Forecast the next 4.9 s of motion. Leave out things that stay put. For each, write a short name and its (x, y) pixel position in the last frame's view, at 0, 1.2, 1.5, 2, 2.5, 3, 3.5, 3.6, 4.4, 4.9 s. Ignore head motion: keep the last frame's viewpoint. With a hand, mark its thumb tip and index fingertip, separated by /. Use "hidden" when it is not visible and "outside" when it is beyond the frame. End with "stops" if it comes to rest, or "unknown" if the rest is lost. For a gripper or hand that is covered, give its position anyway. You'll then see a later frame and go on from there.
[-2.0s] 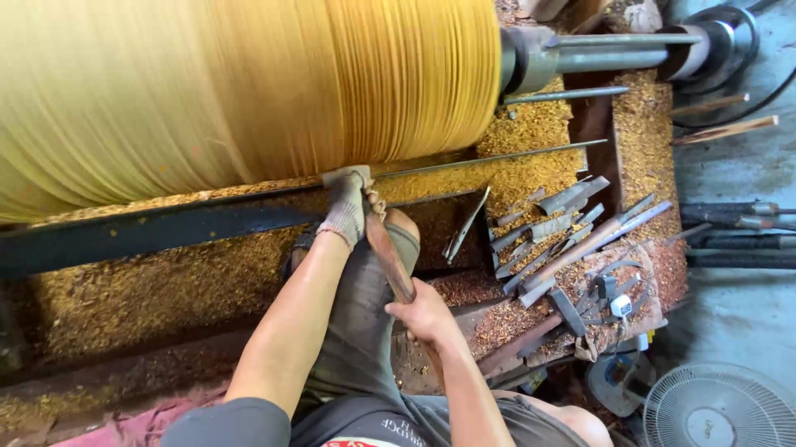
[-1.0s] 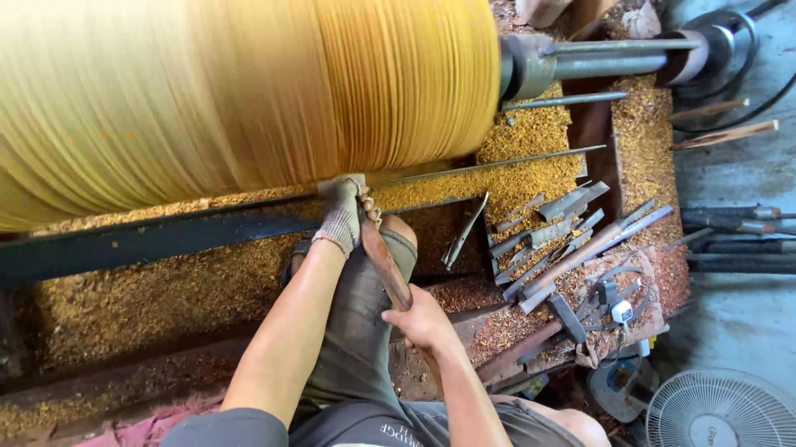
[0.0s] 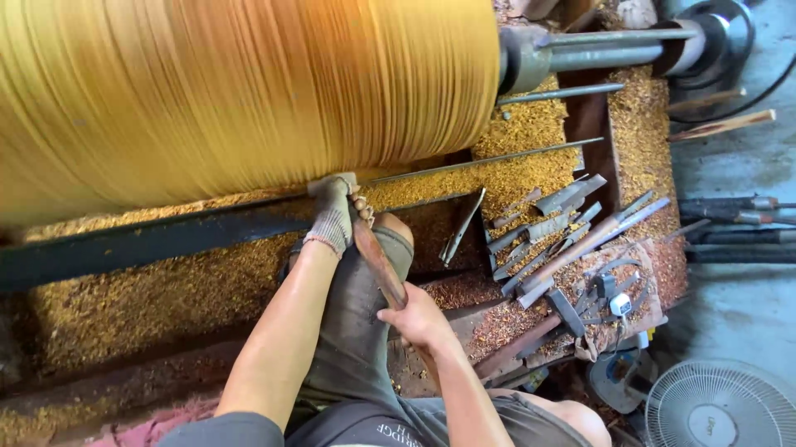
long wooden-handled turning chisel: (391, 287) (386, 286) (389, 284) (385, 287) (387, 284) (385, 282) (384, 282) (385, 284) (388, 284) (408, 285)
left hand: (354, 183)/(352, 192) (346, 184)/(345, 194) (347, 183)/(349, 193) (339, 187)/(340, 196) (344, 184)/(340, 196) (342, 183)/(342, 194) (340, 182)/(343, 191) (342, 182)/(343, 191) (345, 183)/(348, 191) (384, 176)/(383, 190)
right hand: (378, 314)/(388, 296) (375, 315)/(386, 300) (380, 310)/(392, 296) (373, 316)/(384, 299) (375, 312)/(387, 296) (374, 309)/(386, 294) (374, 310)/(386, 295) (373, 311)/(386, 295) (375, 313)/(388, 295) (395, 312)/(408, 300)

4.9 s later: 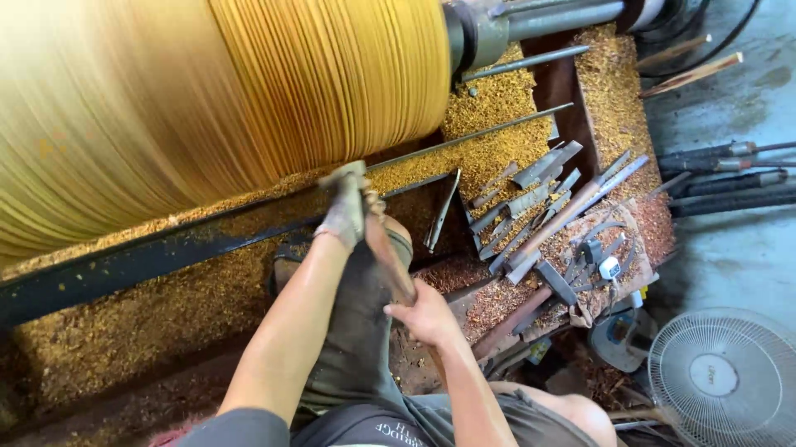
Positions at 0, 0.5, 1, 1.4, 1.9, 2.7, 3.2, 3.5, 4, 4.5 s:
left hand: (364, 174)/(365, 188) (371, 173)/(373, 180) (367, 173)/(367, 183) (368, 173)/(370, 181) (372, 170)/(371, 181) (373, 172)/(372, 180) (371, 167)/(372, 176) (375, 170)/(377, 178) stops
right hand: (387, 309)/(400, 295) (395, 302)/(407, 290) (390, 304)/(403, 288) (390, 301)/(404, 287) (391, 301)/(404, 288) (393, 302)/(409, 285) stops

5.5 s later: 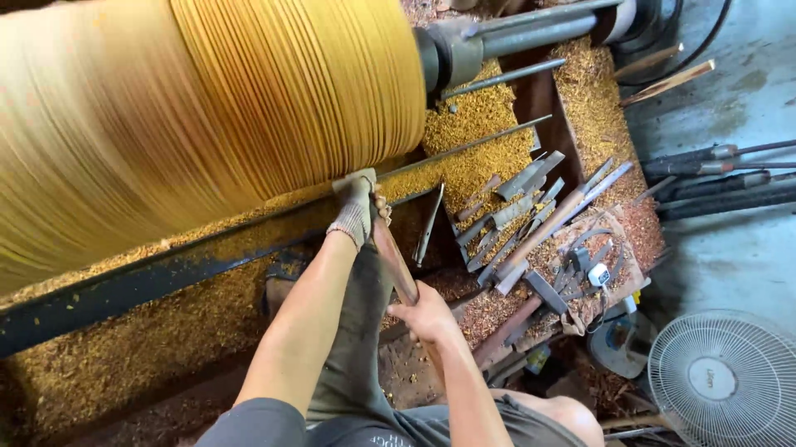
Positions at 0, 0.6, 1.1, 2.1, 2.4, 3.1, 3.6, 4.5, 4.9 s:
long wooden-handled turning chisel: (402, 281) (381, 297) (365, 306) (362, 300) stops
left hand: (374, 180)/(377, 188) (338, 200)/(341, 211) (310, 211)/(312, 220) (308, 209)/(311, 218) (300, 210)/(305, 220) (301, 207)/(302, 215) (301, 206)/(303, 214) (304, 206)/(304, 216) (306, 206)/(310, 213)
right hand: (389, 308)/(401, 294) (369, 328)/(385, 315) (355, 334)/(369, 320) (353, 330)/(367, 314) (351, 335)/(362, 316) (349, 332)/(362, 312) stops

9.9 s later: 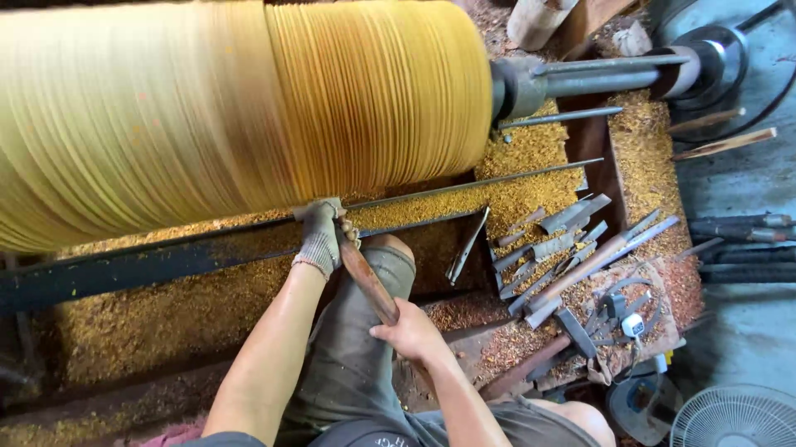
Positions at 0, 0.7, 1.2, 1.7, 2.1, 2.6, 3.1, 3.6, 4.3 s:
long wooden-handled turning chisel: (383, 302) (382, 301) (378, 303) (376, 305) (368, 312) (377, 328) (373, 331) (369, 327) (377, 328)
left hand: (338, 202)/(341, 212) (337, 203)/(337, 215) (332, 209)/(333, 218) (332, 207)/(333, 216) (332, 215)/(336, 223) (335, 205)/(341, 223) (335, 219)/(335, 225) (334, 215)/(332, 223) (339, 212)/(337, 221)
right hand: (373, 332)/(386, 312) (372, 331)/(385, 309) (368, 333)/(380, 316) (366, 334)/(380, 316) (354, 341)/(373, 324) (377, 386)/(386, 367) (383, 383)/(385, 362) (379, 381)/(384, 357) (385, 377)/(389, 358)

